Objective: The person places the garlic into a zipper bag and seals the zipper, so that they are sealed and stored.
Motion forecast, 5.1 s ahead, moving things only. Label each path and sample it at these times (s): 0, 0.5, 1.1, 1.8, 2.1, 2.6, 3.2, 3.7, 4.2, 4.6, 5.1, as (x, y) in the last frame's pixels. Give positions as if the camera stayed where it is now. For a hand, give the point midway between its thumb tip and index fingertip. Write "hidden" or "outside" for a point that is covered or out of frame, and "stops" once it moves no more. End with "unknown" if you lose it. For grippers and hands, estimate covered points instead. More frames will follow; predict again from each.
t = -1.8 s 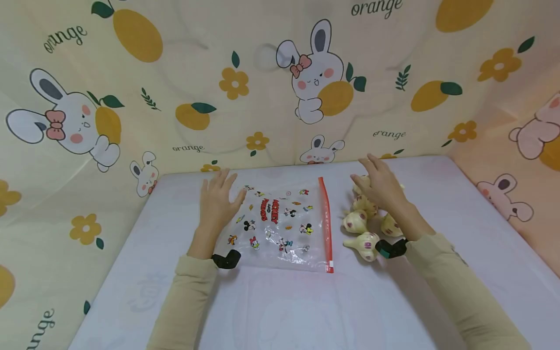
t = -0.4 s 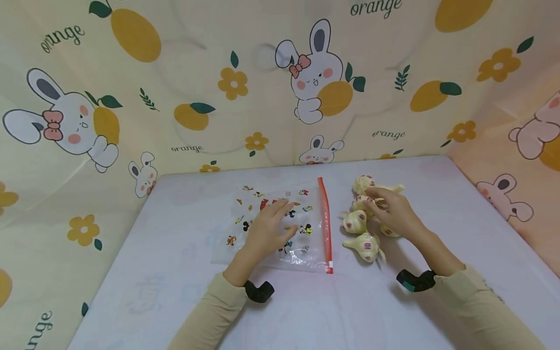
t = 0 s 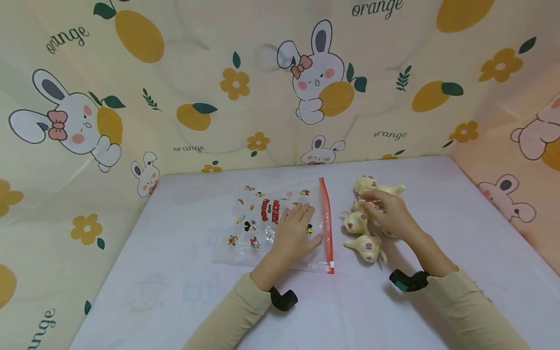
clear zipper bag with red zip and cartoon print: (276, 224) (276, 224) (276, 223) (265, 219) (257, 217) (255, 215) (253, 211) (249, 207) stops
left hand: (323, 221) (333, 221) (332, 221) (315, 214) (308, 214) (304, 213) (294, 204) (286, 199) (278, 194) stops
right hand: (367, 200) (364, 203) (361, 207) (357, 211) (355, 211) (357, 211) (357, 215) (360, 224) (369, 232) (372, 241) (374, 247)

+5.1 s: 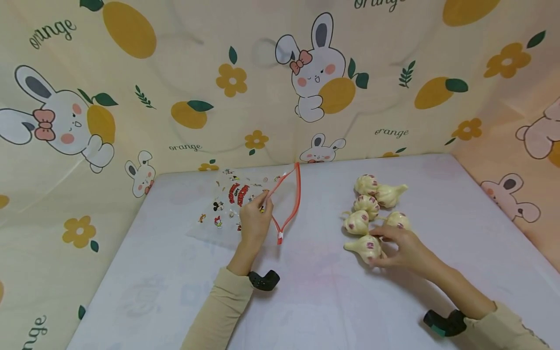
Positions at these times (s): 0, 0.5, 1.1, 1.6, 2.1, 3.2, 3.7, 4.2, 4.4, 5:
white garlic bulb with purple marks: (368, 249) (367, 249) (367, 249) (365, 248) (358, 243) (330, 227) (322, 219) (312, 213) (309, 211) (302, 203)
right hand: (375, 249) (375, 250) (374, 250) (373, 249) (365, 244) (339, 227) (330, 220) (320, 214) (317, 211) (311, 204)

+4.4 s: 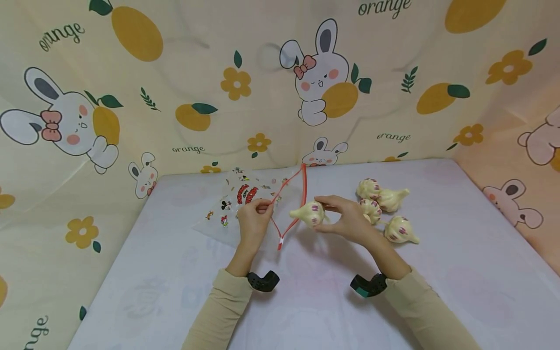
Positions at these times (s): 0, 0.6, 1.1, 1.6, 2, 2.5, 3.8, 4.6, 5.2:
white garlic bulb with purple marks: (312, 214) (304, 206) (301, 202) (300, 205) (297, 206) (290, 206) (280, 205) stops
right hand: (319, 214) (313, 206) (307, 203) (304, 204) (304, 207) (301, 209) (302, 210) (332, 208) (360, 201)

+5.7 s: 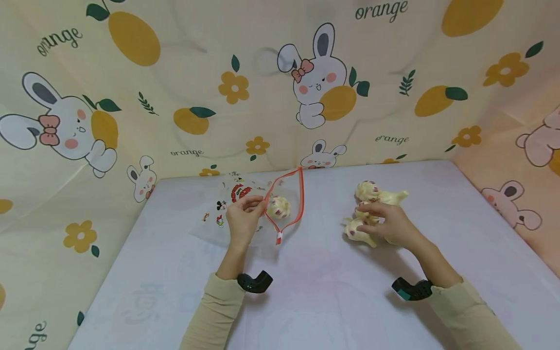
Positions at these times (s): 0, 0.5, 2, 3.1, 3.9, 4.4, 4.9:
white garlic bulb with purple marks: (356, 229) (356, 229) (351, 232) (347, 227) (340, 222) (334, 218) (323, 211)
right hand: (363, 219) (364, 227) (359, 232) (354, 225) (347, 221) (340, 218) (330, 211)

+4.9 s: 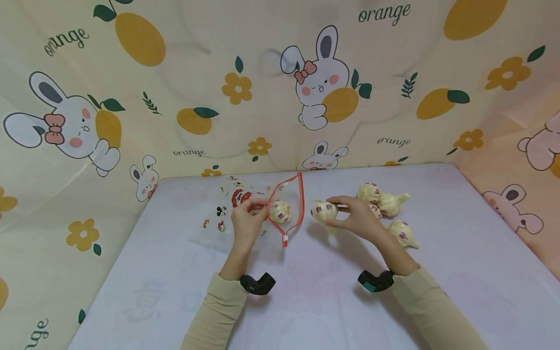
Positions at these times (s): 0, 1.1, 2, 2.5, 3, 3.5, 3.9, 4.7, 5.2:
white garlic bulb with purple marks: (325, 212) (310, 206) (297, 203) (295, 205) (289, 210) (285, 213) stops
right hand: (331, 212) (316, 207) (304, 203) (303, 203) (297, 205) (297, 210) (301, 209) (320, 216) (334, 218)

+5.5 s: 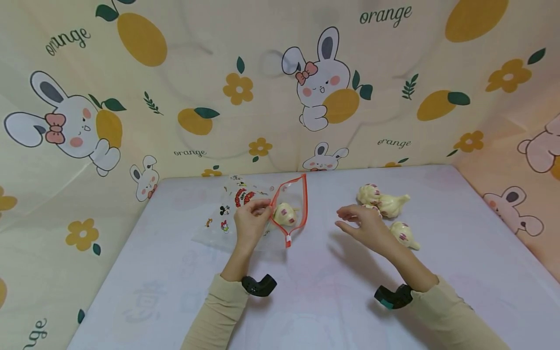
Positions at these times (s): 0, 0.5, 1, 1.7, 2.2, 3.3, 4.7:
right hand: (342, 220) (354, 220) (366, 219) (380, 219) (391, 219) (400, 228) (400, 230)

